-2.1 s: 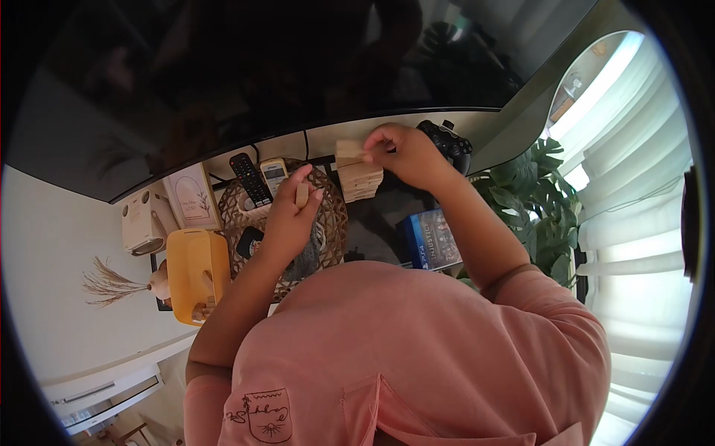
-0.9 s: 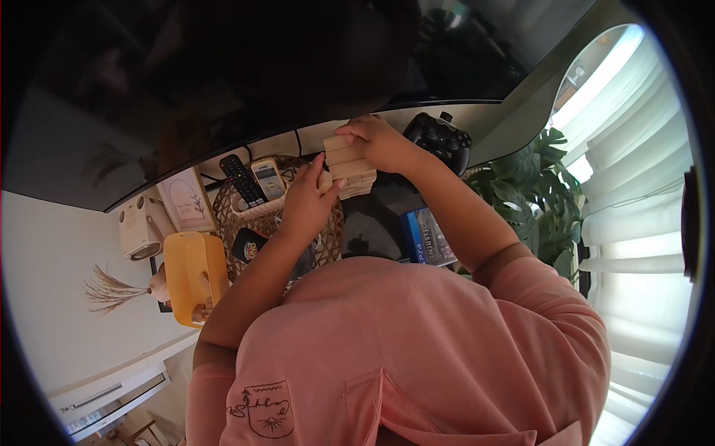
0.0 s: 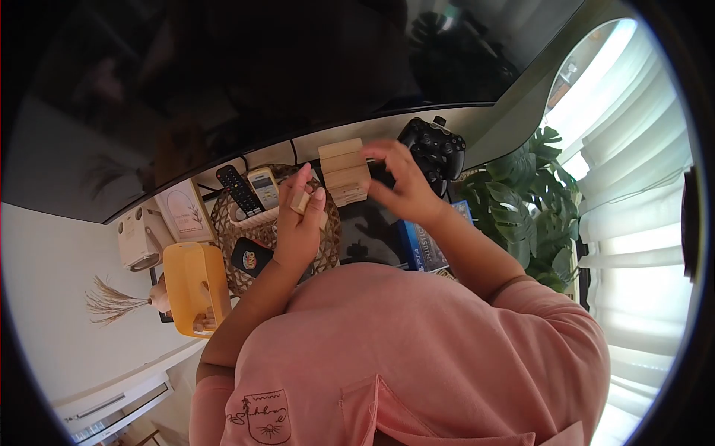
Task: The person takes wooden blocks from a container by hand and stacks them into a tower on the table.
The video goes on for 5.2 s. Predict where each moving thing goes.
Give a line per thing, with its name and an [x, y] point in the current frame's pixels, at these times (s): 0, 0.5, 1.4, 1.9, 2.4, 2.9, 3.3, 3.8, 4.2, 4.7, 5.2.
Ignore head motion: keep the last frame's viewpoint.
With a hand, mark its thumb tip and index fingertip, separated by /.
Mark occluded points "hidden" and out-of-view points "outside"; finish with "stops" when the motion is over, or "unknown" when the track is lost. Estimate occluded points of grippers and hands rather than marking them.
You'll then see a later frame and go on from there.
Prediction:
wooden block: [305, 206] [315, 218] [328, 166] stops
wooden block: hidden hidden hidden [179, 300] [281, 240] [354, 162] [345, 163] stops
wooden block: hidden hidden hidden hidden hidden [296, 233] [306, 219] [362, 173] [364, 156] stops
left hand: [323, 192]/[309, 168] [305, 214]/[322, 202] [201, 321]/[195, 314] [177, 306]/[175, 304] [279, 256]/[285, 232] [289, 229]/[299, 219] [299, 216]/[299, 201] [335, 188]/[318, 158] [339, 196]/[311, 149] [341, 187]/[312, 144] [176, 273]/[167, 265]
right hand: [367, 178]/[368, 140] [332, 242]/[327, 216] [338, 213]/[314, 181] [275, 284]/[258, 263] [280, 271]/[269, 223] [364, 186]/[370, 151] [369, 192]/[365, 150] [365, 210]/[377, 176] [370, 185]/[380, 152] [366, 189]/[373, 152] [390, 202]/[394, 177]

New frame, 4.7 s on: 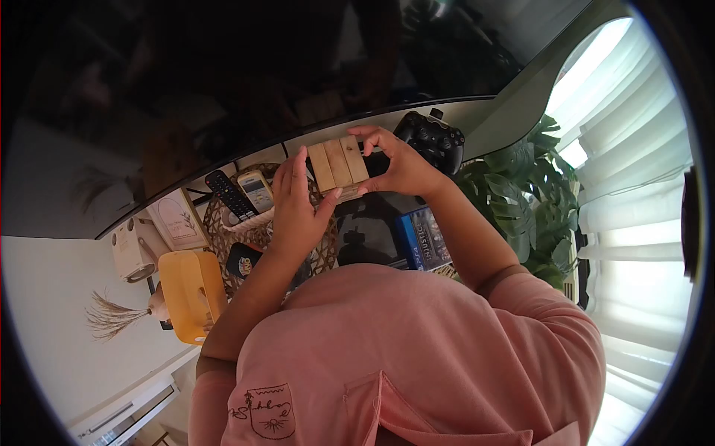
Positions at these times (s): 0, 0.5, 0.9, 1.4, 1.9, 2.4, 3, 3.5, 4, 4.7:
wooden block: hidden hidden hidden [177, 282] [253, 250] [328, 149] stops
wooden block: hidden hidden hidden [186, 303] [250, 301] [213, 323] [243, 300] [330, 193] [338, 166] [337, 159]
left hand: [335, 192]/[302, 148] [172, 284]/[163, 276] [202, 285]/[198, 282] [174, 286]/[176, 277] [233, 277]/[227, 246] [201, 302]/[199, 279] [227, 276]/[226, 260] [313, 215]/[299, 185] [328, 186]/[296, 157] [327, 175]/[302, 151]
right hand: [362, 193]/[369, 154] [389, 209]/[392, 182] [285, 284]/[273, 273] [249, 300]/[244, 280] [263, 285]/[271, 268] [342, 159]/[341, 149] [355, 157]/[350, 142] [352, 214]/[357, 200] [356, 177]/[354, 144] [353, 172]/[356, 130]

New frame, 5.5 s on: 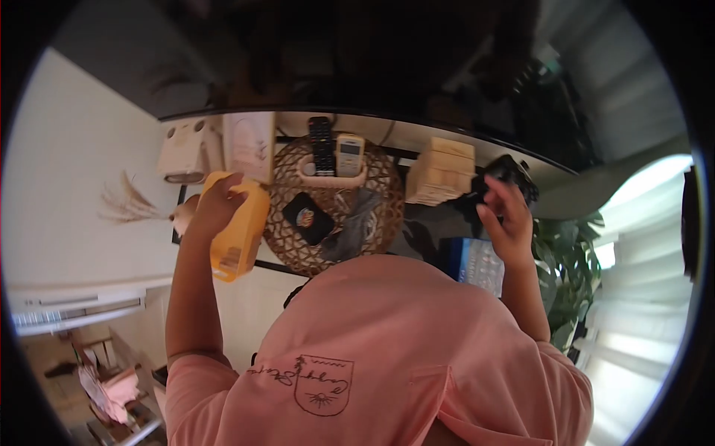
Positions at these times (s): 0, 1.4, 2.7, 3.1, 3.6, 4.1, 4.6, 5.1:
wooden block: hidden [240, 232] [459, 187] [457, 184] [458, 184] [467, 189] stops
wooden block: hidden hidden [366, 243] [370, 240] [379, 240] [416, 251] [447, 166] [445, 167]
wooden block: hidden hidden [352, 248] [355, 250] [362, 254] [387, 254] [379, 256] [390, 246]
left hand: [245, 194]/[239, 179] [237, 206]/[248, 189] [358, 228]/[350, 211] [364, 233]/[358, 202] [376, 241]/[370, 203] [415, 249]/[404, 195] [398, 247]/[398, 216] [397, 213]/[410, 202]
right hand: [478, 207]/[488, 178] [282, 262]/[283, 226] [471, 198]/[469, 191] [464, 202]/[458, 193] [469, 200]/[464, 191] [418, 287]/[429, 253] [448, 196]/[458, 172] [418, 263]/[433, 238]

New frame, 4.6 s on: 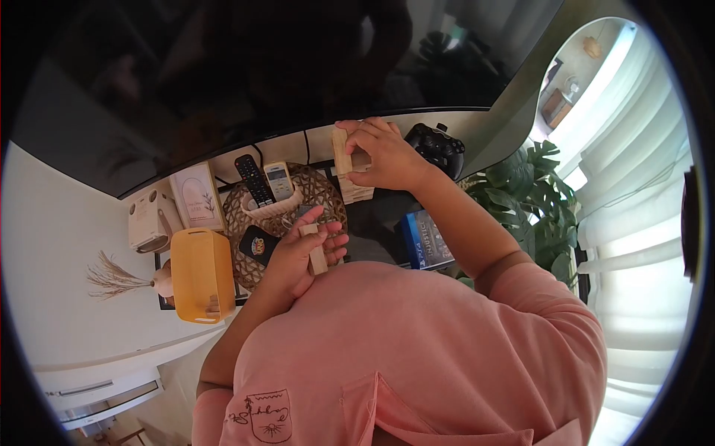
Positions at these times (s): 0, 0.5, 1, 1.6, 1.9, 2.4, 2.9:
wooden block: [314, 249] [318, 236] [364, 147] [361, 147] [358, 145] [355, 143] hidden
left hand: [324, 234]/[321, 210] [311, 205]/[324, 194] [341, 186]/[320, 149] [346, 174]/[329, 145] [346, 170]/[330, 146] [344, 171]/[327, 145] [204, 299]/[191, 279]
right hand: [357, 176]/[354, 151] [343, 240]/[340, 211] [369, 175]/[374, 147] [376, 169]/[370, 142] [369, 169]/[364, 143] [368, 168]/[364, 141] [388, 192]/[386, 174]

